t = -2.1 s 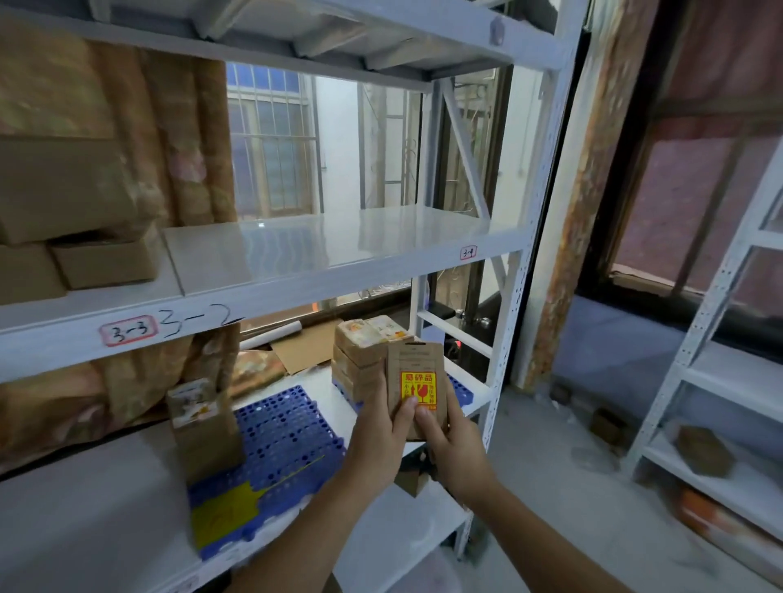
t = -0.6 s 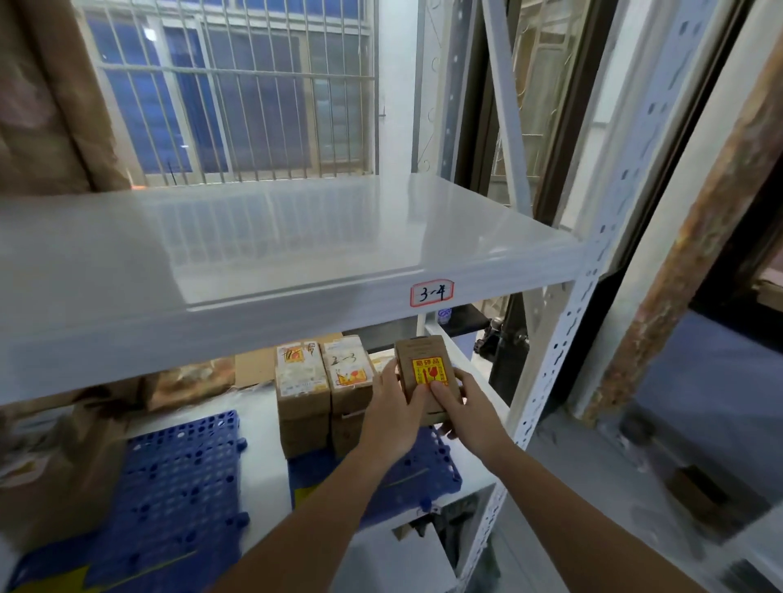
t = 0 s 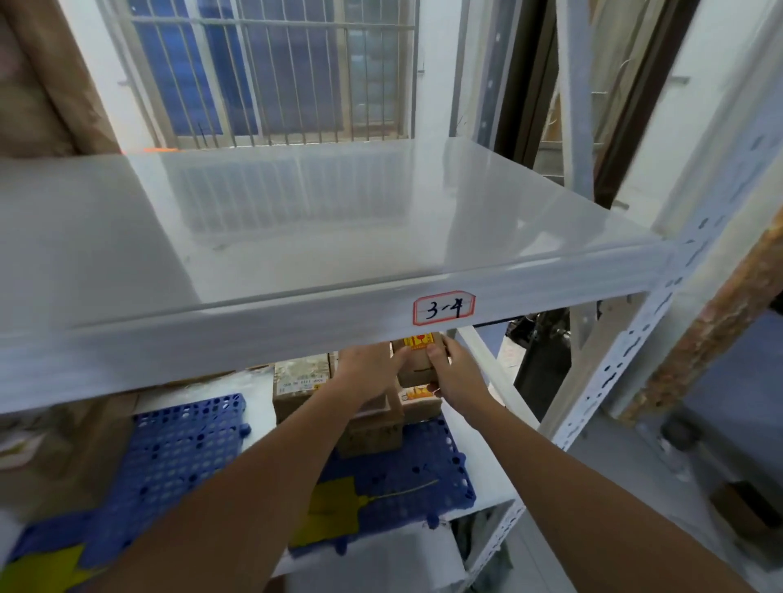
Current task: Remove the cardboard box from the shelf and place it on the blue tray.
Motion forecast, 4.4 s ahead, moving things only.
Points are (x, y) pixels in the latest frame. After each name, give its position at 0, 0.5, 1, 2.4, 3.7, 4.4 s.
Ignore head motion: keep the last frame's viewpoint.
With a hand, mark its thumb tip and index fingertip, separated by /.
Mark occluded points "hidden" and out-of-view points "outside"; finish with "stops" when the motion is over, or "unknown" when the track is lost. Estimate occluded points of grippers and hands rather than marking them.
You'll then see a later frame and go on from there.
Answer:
small cardboard box with yellow sticker: (420, 357) (420, 359) (416, 364) (399, 374) stops
left hand: (410, 345)/(395, 349) (413, 385)/(407, 361) (404, 386)/(401, 366) (329, 418)/(309, 371) unknown
right hand: (428, 340)/(426, 339) (432, 348)/(425, 346) (421, 359)/(420, 360) (383, 405)/(391, 359) unknown

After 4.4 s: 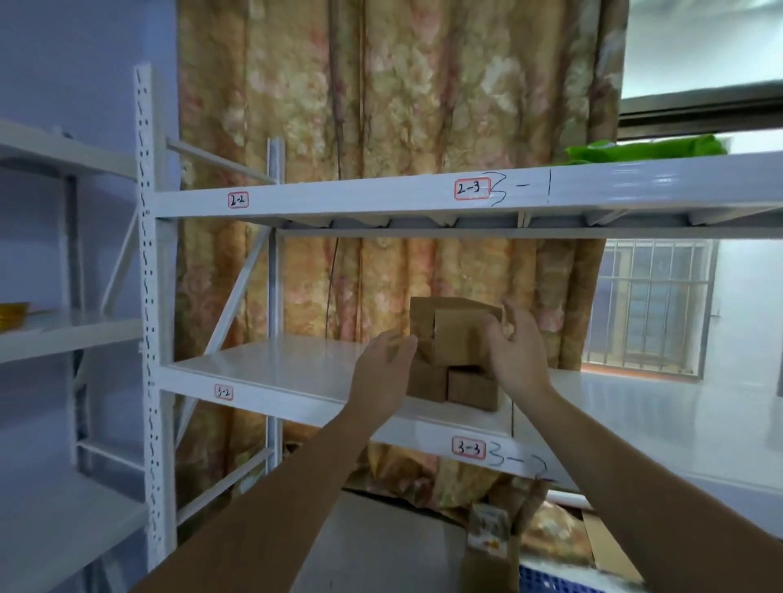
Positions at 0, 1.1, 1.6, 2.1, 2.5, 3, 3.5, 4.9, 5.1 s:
tall cardboard box marked 3-2: (454, 330) (459, 327) (486, 312) (555, 367) (622, 436) outside outside outside outside
left hand: (410, 337)/(411, 336) (436, 295)/(421, 309) (444, 307)/(436, 295) (512, 352)/(493, 328) (584, 435)/(547, 387) outside/(646, 592) outside (534, 592)/outside outside
right hand: (487, 315)/(500, 297) (476, 298)/(477, 317) (475, 300)/(496, 307) (560, 369)/(559, 350) (658, 462)/(645, 424) outside outside outside outside

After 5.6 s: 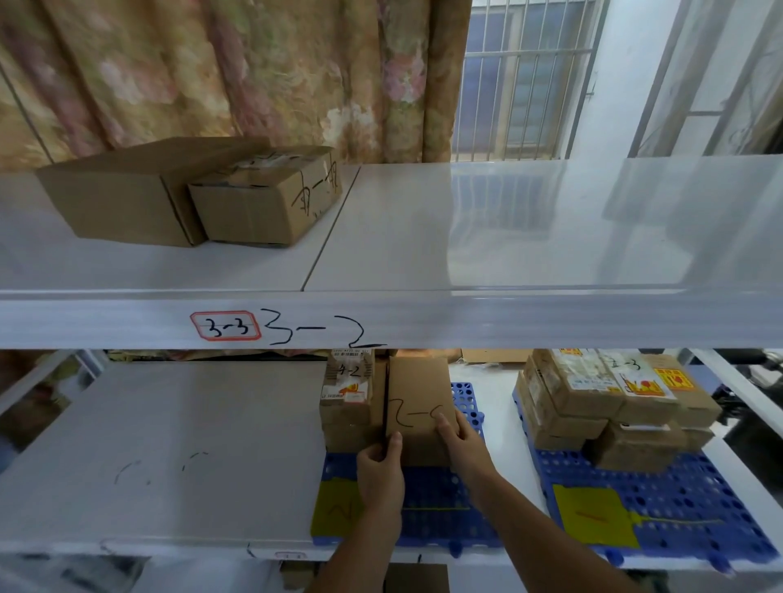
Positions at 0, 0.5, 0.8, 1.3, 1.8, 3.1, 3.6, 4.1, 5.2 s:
flat cardboard box marked 4-3: (139, 188) (139, 188) (139, 188) (139, 188) (139, 188) (148, 189) (187, 189) (171, 158) (143, 116)
left hand: (397, 433)/(385, 444) (359, 429)/(361, 430) (365, 516)/(351, 449) outside/(259, 492) outside outside/(2, 165) (21, 99)/(120, 172) (63, 133)/(119, 147) (23, 120)/(23, 66)
right hand: (436, 411)/(452, 408) (437, 433)/(456, 400) (419, 482)/(442, 414) (386, 587)/(410, 469) outside/(137, 508) (137, 157)/(184, 166) (127, 125)/(206, 176) (124, 136)/(161, 127) (60, 126)/(139, 112)

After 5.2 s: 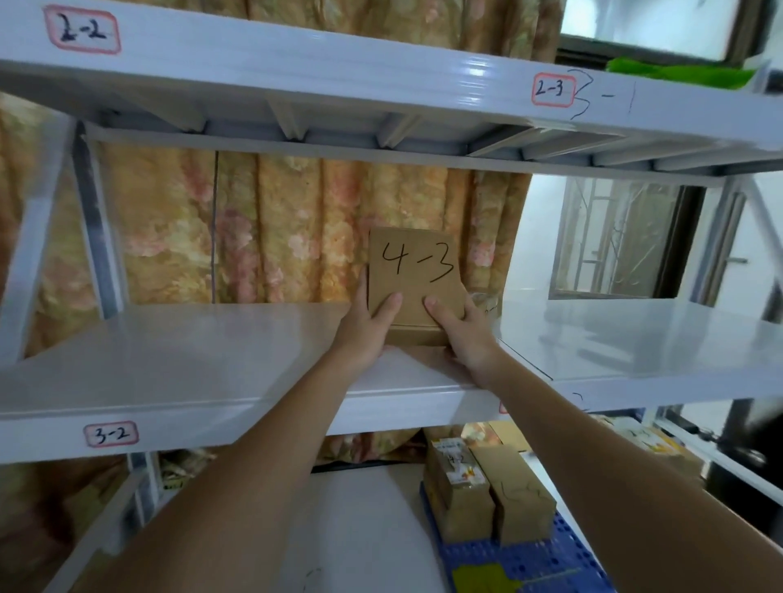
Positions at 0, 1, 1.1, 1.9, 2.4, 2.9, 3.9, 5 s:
flat cardboard box marked 4-3: (415, 285) (658, 408) (701, 449) (615, 527) (559, 492) (538, 468) (515, 471) (519, 462)
left hand: (399, 293)/(374, 262) (656, 447)/(603, 379) (699, 488)/(654, 419) (609, 539)/(559, 511) (554, 501)/(528, 493) (537, 479)/(520, 479) (508, 480)/(486, 510) (504, 498)/(464, 459)
right hand: (426, 297)/(435, 286) (706, 453)/(690, 398) (750, 499)/(731, 436) (645, 547)/(645, 529) (585, 502)/(581, 504) (559, 468)/(549, 470) (538, 468)/(534, 468) (548, 491)/(540, 454)

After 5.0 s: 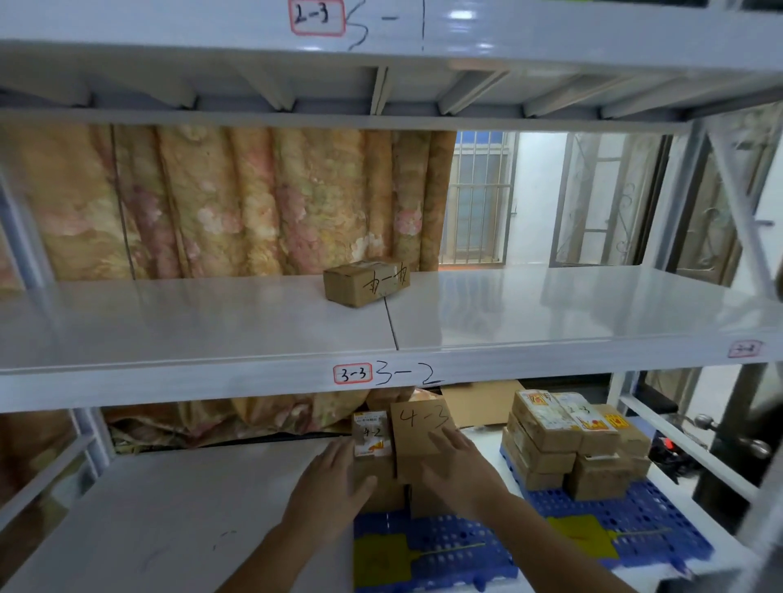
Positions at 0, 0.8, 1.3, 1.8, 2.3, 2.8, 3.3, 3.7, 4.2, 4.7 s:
small taped cardboard box marked 4-4: (366, 281) (366, 281) (366, 281) (366, 281) (370, 284) (361, 276) (359, 259) (369, 264) (469, 284) (638, 395)
left hand: (374, 469)/(350, 431) (336, 463)/(331, 439) (292, 338)/(292, 314) (312, 263)/(307, 258) (336, 254)/(325, 263) (344, 256)/(329, 263) (348, 250)/(329, 226) (357, 260)/(332, 228) (477, 287)/(435, 239) (702, 420)/(620, 349)
right hand: (422, 463)/(431, 426) (370, 470)/(360, 454) (317, 339)/(319, 309) (353, 277)/(370, 278) (365, 257)/(375, 277) (338, 252)/(356, 266) (354, 252)/(360, 237) (361, 263)/(370, 245) (485, 291)/(487, 254) (686, 425)/(681, 369)

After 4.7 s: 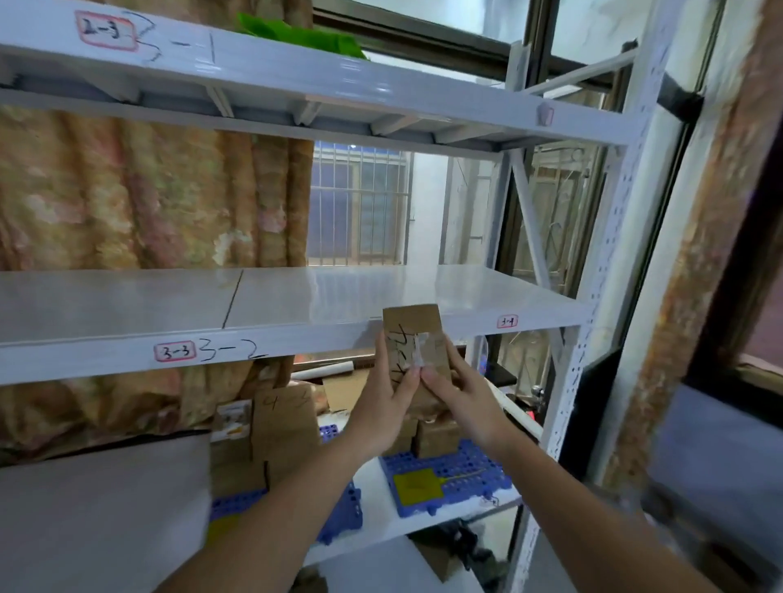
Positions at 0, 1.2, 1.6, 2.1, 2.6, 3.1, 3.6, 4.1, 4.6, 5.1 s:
small taped cardboard box marked 4-4: (415, 355) (433, 395) (464, 381) (472, 373) (463, 383) (456, 386) (458, 385) (455, 378) stops
left hand: (427, 362)/(388, 318) (441, 397)/(414, 373) (473, 379)/(450, 364) (485, 381)/(458, 355) (471, 392)/(447, 369) (463, 397)/(444, 373) (464, 398)/(446, 373) (450, 381)/(429, 364) (395, 387)/(372, 374) (305, 424)/(282, 404)
right hand: (423, 368)/(430, 331) (439, 397)/(442, 378) (474, 382)/(472, 374) (482, 355)/(476, 364) (474, 369)/(467, 374) (465, 377)/(461, 381) (465, 377)/(461, 378) (467, 374)/(464, 364) (434, 379)/(432, 357) (357, 413)/(359, 385)

